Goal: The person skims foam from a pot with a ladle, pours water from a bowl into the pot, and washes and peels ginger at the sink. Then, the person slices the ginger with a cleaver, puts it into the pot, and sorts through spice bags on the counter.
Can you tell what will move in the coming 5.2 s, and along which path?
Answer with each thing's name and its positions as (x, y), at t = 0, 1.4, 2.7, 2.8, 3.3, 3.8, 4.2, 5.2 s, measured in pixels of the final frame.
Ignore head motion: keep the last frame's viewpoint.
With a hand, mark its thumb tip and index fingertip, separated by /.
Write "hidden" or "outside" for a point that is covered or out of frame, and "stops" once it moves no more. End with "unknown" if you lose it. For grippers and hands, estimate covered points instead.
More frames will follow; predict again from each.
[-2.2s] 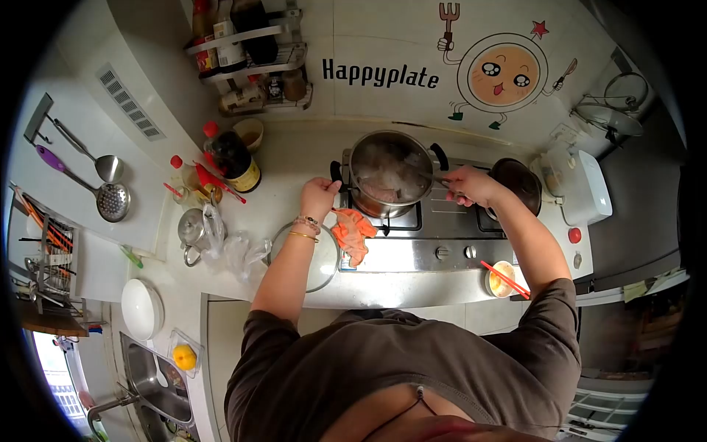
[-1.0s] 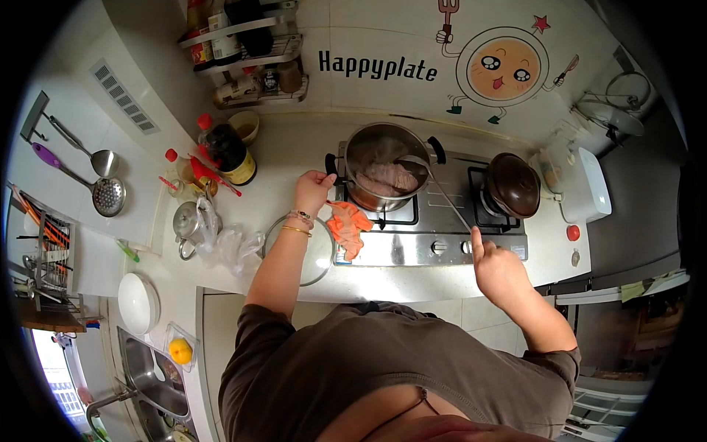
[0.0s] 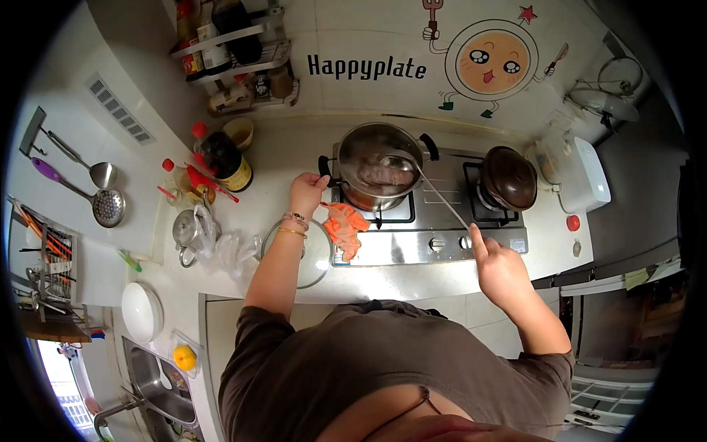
long steel ladle: (431, 186) (427, 168) (426, 203) (431, 201) (446, 180) (438, 159) (422, 156) (394, 166)
left hand: (328, 176)/(322, 181) (328, 176)/(323, 180) (318, 199)/(307, 196) (311, 227)/(299, 218) (301, 260)/(297, 243) (294, 254)/(297, 247) stops
right hand: (487, 261)/(478, 225) (470, 221)/(461, 194) (478, 243)/(462, 220) (479, 240)/(464, 217) (490, 231)/(479, 206) (471, 190)/(464, 181) (435, 172)/(437, 173) (407, 174)/(408, 175)

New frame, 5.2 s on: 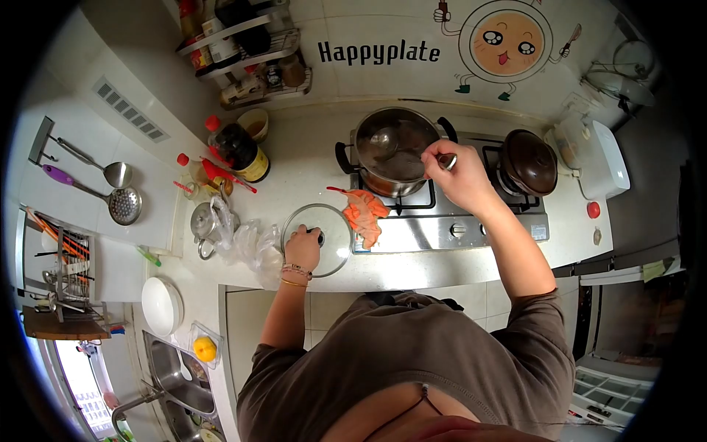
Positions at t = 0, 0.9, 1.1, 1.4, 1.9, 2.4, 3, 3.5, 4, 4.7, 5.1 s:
long steel ladle: (411, 150) (437, 146) (432, 148) (415, 153) (413, 165) (450, 153) (448, 165) (429, 159) (419, 151) (465, 138) (429, 173)
left hand: (313, 242)/(316, 235) (315, 242)/(317, 236) (318, 246)/(317, 234) (320, 247)/(317, 234) (321, 247)/(318, 234) (322, 246)/(317, 237) (326, 246)/(319, 236) (326, 246)/(319, 236) (325, 245)/(318, 235) (336, 254)/(326, 232) (341, 326)/(331, 317)
right hand: (425, 158)/(426, 159) (466, 153)/(462, 157) (452, 156)/(451, 161) (434, 163)/(433, 164) (439, 187)/(439, 188) (495, 160)/(489, 166) (479, 170)/(476, 175) (455, 154)/(452, 161) (442, 147)/(439, 153) (500, 151)/(494, 153) (511, 163)/(502, 166)

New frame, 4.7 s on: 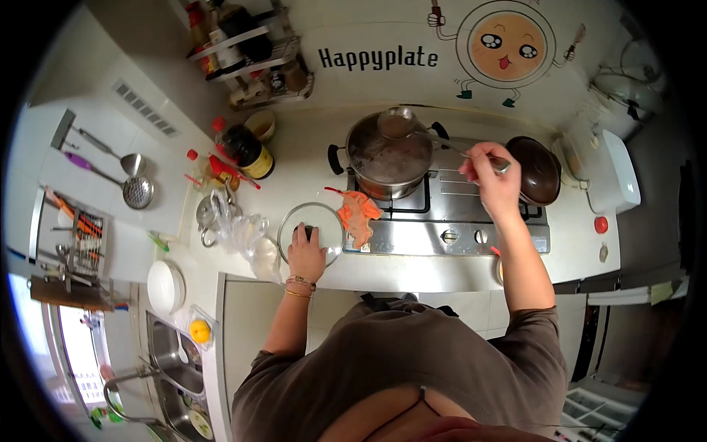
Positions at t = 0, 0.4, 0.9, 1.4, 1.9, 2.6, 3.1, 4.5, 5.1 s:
long steel ladle: (437, 139) (381, 169) (172, 352) (172, 370) (141, 367) (442, 174) (410, 161) (378, 198) hidden
large white bowl: (166, 287) (166, 287) (166, 287) (166, 287) (166, 287) (166, 287) (166, 287) (164, 287) (155, 359)
left hand: (323, 250)/(315, 229) (323, 320)/(315, 310) (277, 393)/(271, 389) (258, 420)/(254, 419) (259, 399)/(253, 391) (328, 317)/(322, 304) (324, 295)/(318, 286) (168, 306)/(175, 307) (166, 380)/(166, 368)
right hand: (474, 152)/(469, 155) (464, 161)/(457, 165) (168, 346)/(171, 344) (187, 375)/(185, 374) (169, 379)/(161, 378) (473, 209)/(470, 202) (434, 210)/(423, 200) (419, 259)/(393, 222) (155, 328)/(150, 325)

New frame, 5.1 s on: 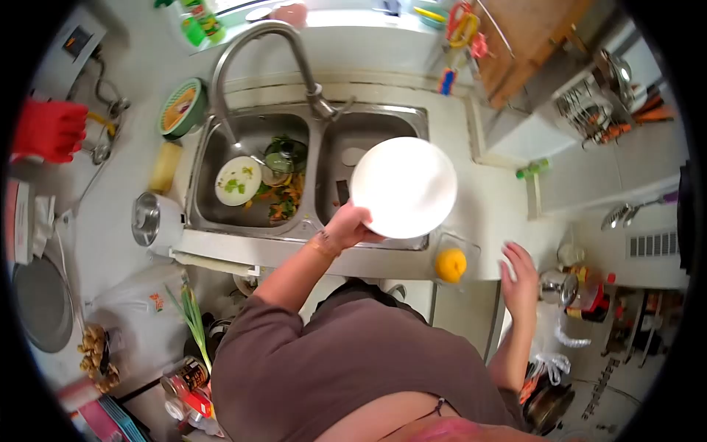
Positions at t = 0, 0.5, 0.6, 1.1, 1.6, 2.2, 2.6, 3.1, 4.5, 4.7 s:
large white bowl: (403, 188) (257, 170) (254, 168) (250, 174) (244, 178) (241, 191) (240, 194) (243, 194) (257, 172) (257, 172)
left hand: (371, 218)/(382, 200) (254, 204)/(258, 191) (249, 199)/(252, 188) (243, 198)/(250, 192) (242, 204)/(234, 191) (231, 213)/(235, 206) (231, 215)/(236, 209) (234, 215)/(240, 211) (256, 206)/(255, 192) (256, 204)/(254, 190)
right hand: (504, 264)/(507, 251) (358, 113)/(347, 95) (357, 121)/(351, 110) (366, 134)/(350, 108) stops

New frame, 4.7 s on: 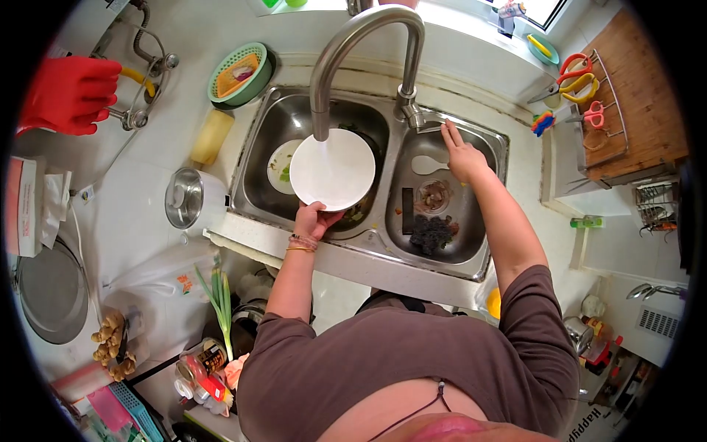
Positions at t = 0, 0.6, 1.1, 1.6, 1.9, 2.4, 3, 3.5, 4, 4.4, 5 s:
large white bowl: (331, 170) (327, 163) (335, 158) (335, 162) (357, 179) (534, 353) outside outside (567, 437) (565, 431) (564, 427)
steel faucet lever: (430, 129) (431, 129) (433, 129) (435, 124) (464, 136) (493, 213) (493, 213) hidden hidden hidden hidden
left hand: (325, 206)/(321, 187) (321, 197)/(318, 182) (328, 192)/(332, 180) (323, 197)/(329, 183) (328, 219)/(337, 193) (504, 370)/(516, 352) outside outside (566, 435)/(565, 430) (563, 431)/(565, 423) (561, 427)/(568, 416)
right hand: (460, 160)/(445, 126) (460, 158)/(446, 128) (464, 161)/(449, 130) (470, 145)/(451, 116) (474, 175)/(474, 154) (526, 436)/(533, 436) outside outside outside outside outside

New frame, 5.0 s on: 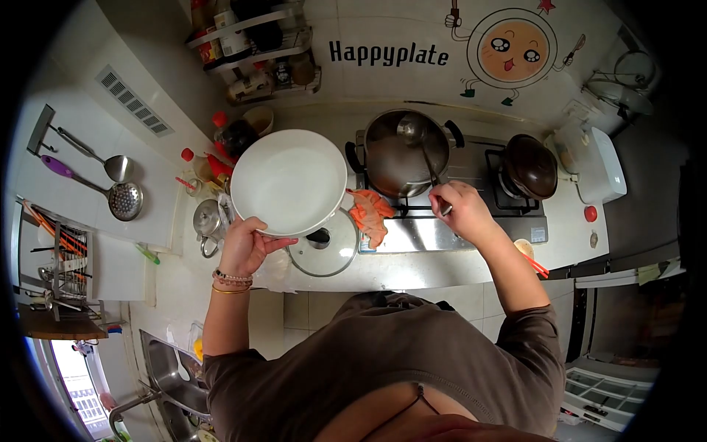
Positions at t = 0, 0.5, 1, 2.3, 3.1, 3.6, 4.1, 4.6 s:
long steel ladle: (426, 161) (416, 163) (407, 169) (511, 181) (513, 191) (509, 193) (511, 207) (449, 231)
large white bowl: (289, 183) (289, 186) (288, 185) (354, 117) (353, 98) (382, 88) (357, 87) (165, 298)
left hand: (263, 224)/(267, 198) (263, 226)/(267, 199) (264, 226)/(266, 199) (328, 126)/(328, 119) (317, 100)/(311, 83) (346, 93)/(343, 58) (337, 113)/(335, 96) (182, 344)/(184, 325)
right hand: (433, 201)/(437, 197) (421, 199)/(425, 197) (411, 206)/(415, 203) (525, 208)/(521, 206) (527, 218)/(523, 217) (526, 224)/(523, 221) (526, 221)/(522, 220) (509, 230)/(503, 222)

